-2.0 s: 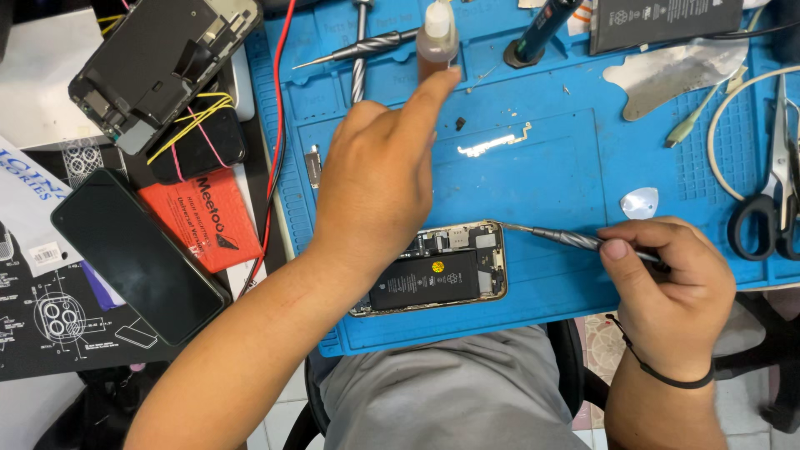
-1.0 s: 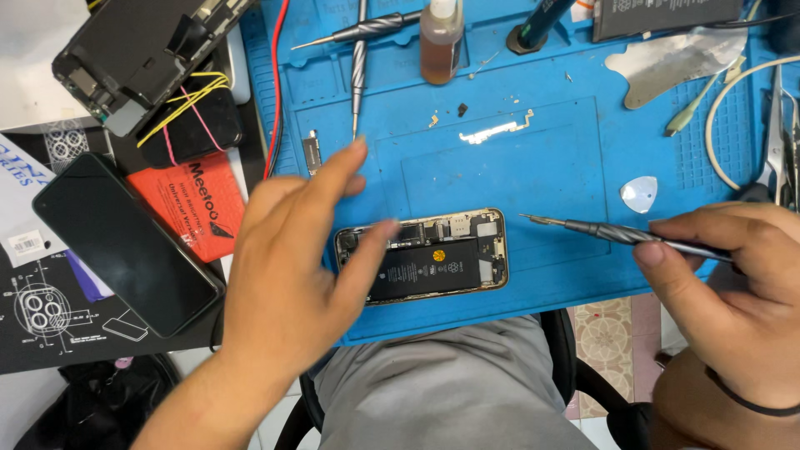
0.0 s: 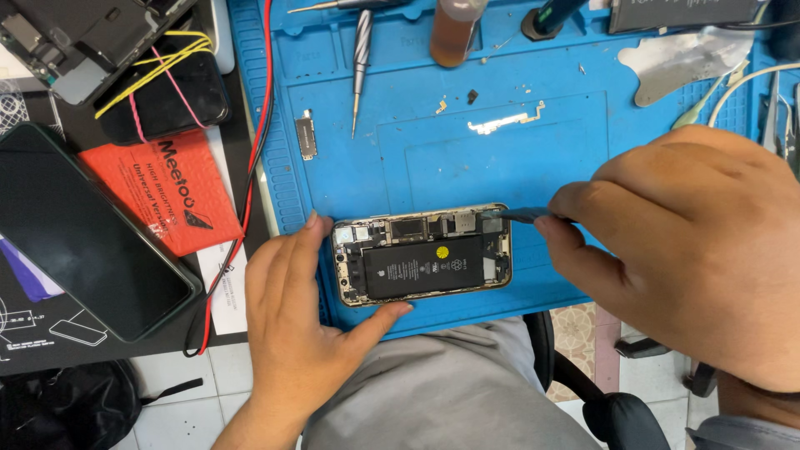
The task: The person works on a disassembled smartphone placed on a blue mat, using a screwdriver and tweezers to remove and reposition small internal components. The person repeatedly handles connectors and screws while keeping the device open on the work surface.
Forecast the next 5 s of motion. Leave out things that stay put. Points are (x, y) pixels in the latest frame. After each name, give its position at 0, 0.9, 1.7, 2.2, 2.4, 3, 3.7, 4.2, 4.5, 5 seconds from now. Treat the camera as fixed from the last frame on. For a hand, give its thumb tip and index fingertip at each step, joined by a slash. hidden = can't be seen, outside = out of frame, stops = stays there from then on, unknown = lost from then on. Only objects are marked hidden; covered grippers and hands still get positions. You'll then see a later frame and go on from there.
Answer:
silver spiral-grip screwdriver with black cap: (535, 216) hidden (513, 213) (619, 193) (610, 213) (581, 218) (588, 207) (590, 208) (589, 206) (611, 200)
left hand: (401, 309)/(313, 214) (401, 305)/(317, 215) (399, 308)/(318, 220) (382, 289)/(328, 232) (417, 278)/(392, 219) (437, 234)/(426, 154) (391, 108)/(400, 10) (398, 95)/outside (437, 91)/(428, 79) (477, 109)/(483, 105)
right hand: (550, 223)/(565, 211) (533, 245)/(538, 209) (548, 239)/(531, 208) (638, 213)/(651, 182) (637, 219)/(645, 193) (594, 227)/(602, 200) (596, 215)/(615, 198) (600, 216)/(617, 201) (598, 215)/(615, 200) (627, 205)/(642, 195)

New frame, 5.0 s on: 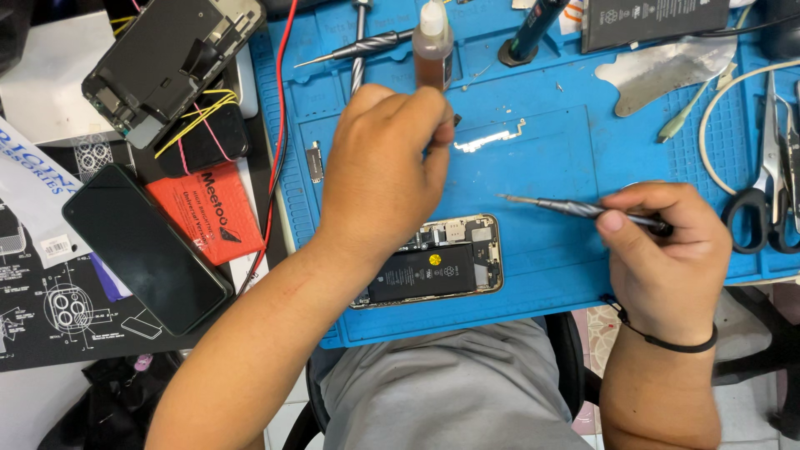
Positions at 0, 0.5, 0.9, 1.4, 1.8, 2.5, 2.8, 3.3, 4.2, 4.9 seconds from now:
silver spiral-grip screwdriver with black cap: (585, 211) (616, 196) (610, 203) (588, 226) (575, 219) (551, 205) (540, 199) stops
left hand: (441, 137)/(439, 134) (496, 121)/(498, 117) (427, 193)/(409, 169) (393, 325)/(329, 261) (387, 309)/(319, 249) (386, 300)/(327, 248) stops
right hand: (607, 216)/(622, 206) (647, 207)/(654, 203) (633, 209)/(648, 201) (594, 239)/(615, 226) (482, 233)/(478, 216) (473, 224)/(437, 200) (460, 220)/(428, 188) (462, 207)/(432, 183) (465, 217)/(440, 191) (463, 224)/(426, 187)

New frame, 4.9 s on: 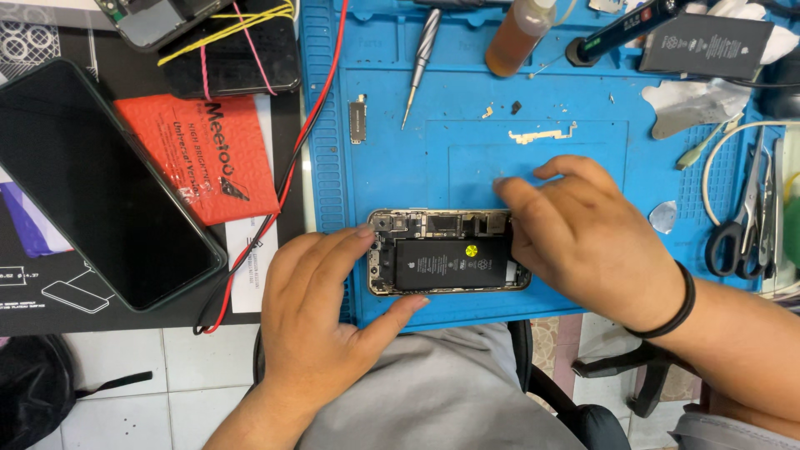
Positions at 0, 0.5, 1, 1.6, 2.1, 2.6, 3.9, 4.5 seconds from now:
silver spiral-grip screwdriver with black cap: (594, 221) (594, 221) (594, 221) (631, 230) (573, 223) (556, 219) hidden (576, 221)
left hand: (418, 299)/(366, 231) (417, 299)/(364, 231) (422, 308)/(366, 231) (423, 307)/(374, 225) (421, 308)/(371, 227) (422, 309)/(372, 226) (422, 306)/(371, 223) (425, 316)/(371, 227)
right hand: (517, 232)/(500, 185) (557, 106)/(558, 75) (612, 233)/(627, 200) (669, 249)/(670, 215) (590, 231)/(599, 213) (577, 233)/(582, 212) (573, 227)/(528, 197) (608, 239)/(609, 225)

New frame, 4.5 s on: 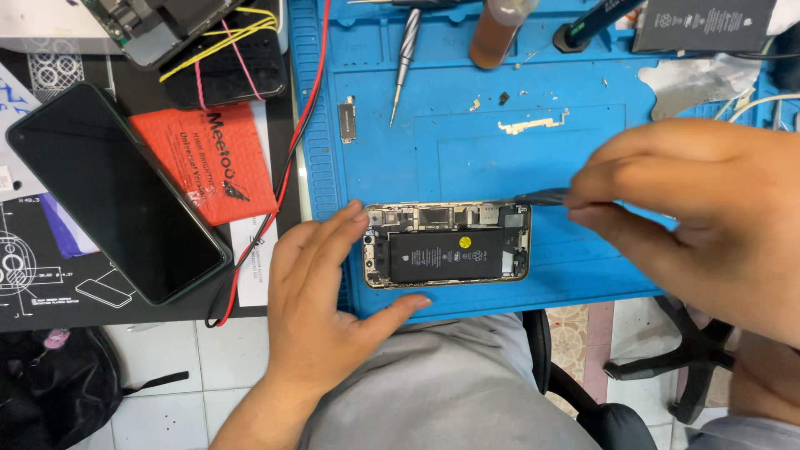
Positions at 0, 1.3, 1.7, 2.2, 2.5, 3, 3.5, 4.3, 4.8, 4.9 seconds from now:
silver spiral-grip screwdriver with black cap: (552, 198) (605, 263) (584, 235) (561, 230) (534, 229) (514, 227) (514, 226) (569, 266) (566, 290) (564, 295)
left hand: (420, 300)/(360, 217) (480, 297)/(461, 244) (426, 299)/(356, 188) (425, 295)/(360, 191) (426, 295)/(363, 191) (426, 295)/(366, 191) (425, 296)/(367, 193) (461, 293)/(451, 244) (474, 298)/(477, 255) (479, 304)/(488, 251)
right hand: (590, 215)/(589, 201) (604, 278)/(633, 257) (574, 241)/(595, 227) (557, 238)/(579, 227) (542, 248)/(571, 243) (546, 248)/(537, 202) (550, 255)/(533, 206) (585, 261)/(577, 247) (562, 292)/(565, 274) (560, 302)/(562, 282)

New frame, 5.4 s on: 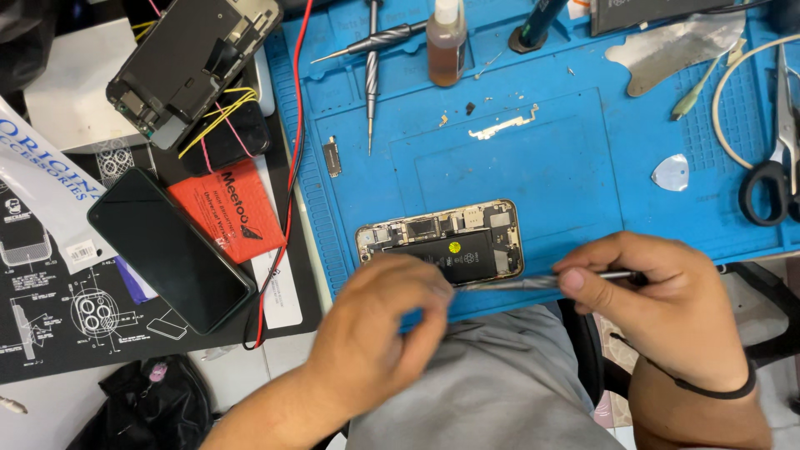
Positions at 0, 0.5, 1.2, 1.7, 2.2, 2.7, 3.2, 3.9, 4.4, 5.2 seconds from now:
silver spiral-grip screwdriver with black cap: (552, 281) (624, 210) (608, 203) (601, 198) (600, 213) stops
left hand: (446, 307)/(435, 290) (359, 175)/(350, 169) (342, 181)/(337, 177) (333, 192)/(322, 193) (368, 274)/(326, 252) (369, 275)/(321, 244) (377, 276)/(324, 241) (375, 277)/(321, 239) (377, 276)/(323, 239) (403, 312)/(337, 232)
right hand: (567, 280)/(563, 269) (622, 223)/(651, 216) (609, 215)/(626, 200) (590, 229)/(594, 212) (534, 253)/(504, 238) (489, 239)/(482, 214) (489, 234)/(485, 220) (513, 221)/(510, 201) (494, 207)/(491, 192) (636, 209)/(662, 209)

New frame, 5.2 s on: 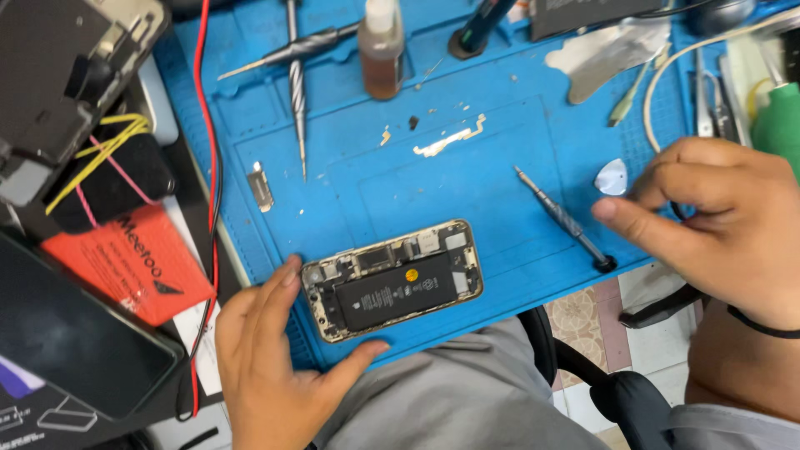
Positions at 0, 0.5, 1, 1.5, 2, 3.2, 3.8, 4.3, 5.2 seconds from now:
slim dark precision screwdriver: hidden hidden outside outside outside (552, 246) (495, 280) (505, 278) hidden
left hand: (377, 345)/(292, 271) (382, 330)/(301, 259) (382, 334)/(302, 263) (383, 336)/(307, 268) (385, 337)/(312, 271) (378, 336)/(301, 268) (377, 334)/(272, 252) (380, 334)/(272, 254) (378, 336)/(274, 259)
right hand: (610, 213)/(635, 212) outside unknown

